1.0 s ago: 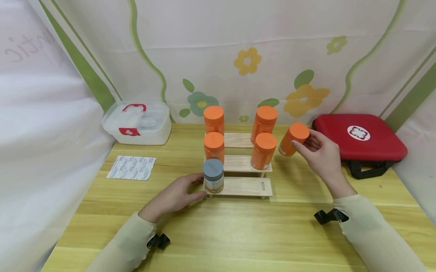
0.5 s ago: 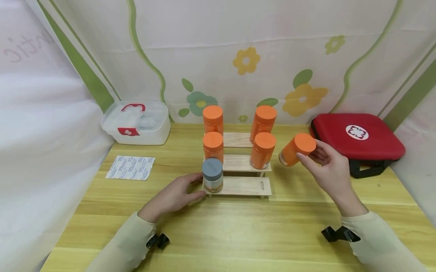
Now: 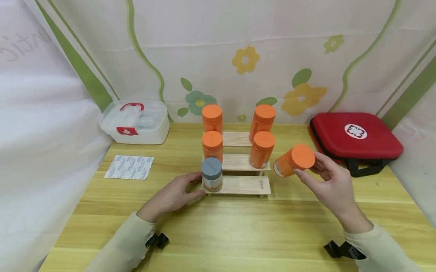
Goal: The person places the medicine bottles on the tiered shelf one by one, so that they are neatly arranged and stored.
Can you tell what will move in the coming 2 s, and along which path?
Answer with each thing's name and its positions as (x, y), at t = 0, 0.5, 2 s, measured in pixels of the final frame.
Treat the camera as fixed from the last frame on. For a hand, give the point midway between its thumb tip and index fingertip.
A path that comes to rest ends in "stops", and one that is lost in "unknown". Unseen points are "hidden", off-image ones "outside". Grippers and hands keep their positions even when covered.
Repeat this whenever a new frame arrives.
orange medicine bottle: (294, 161) (280, 172) (264, 176)
right hand: (303, 165) (287, 175) (269, 178)

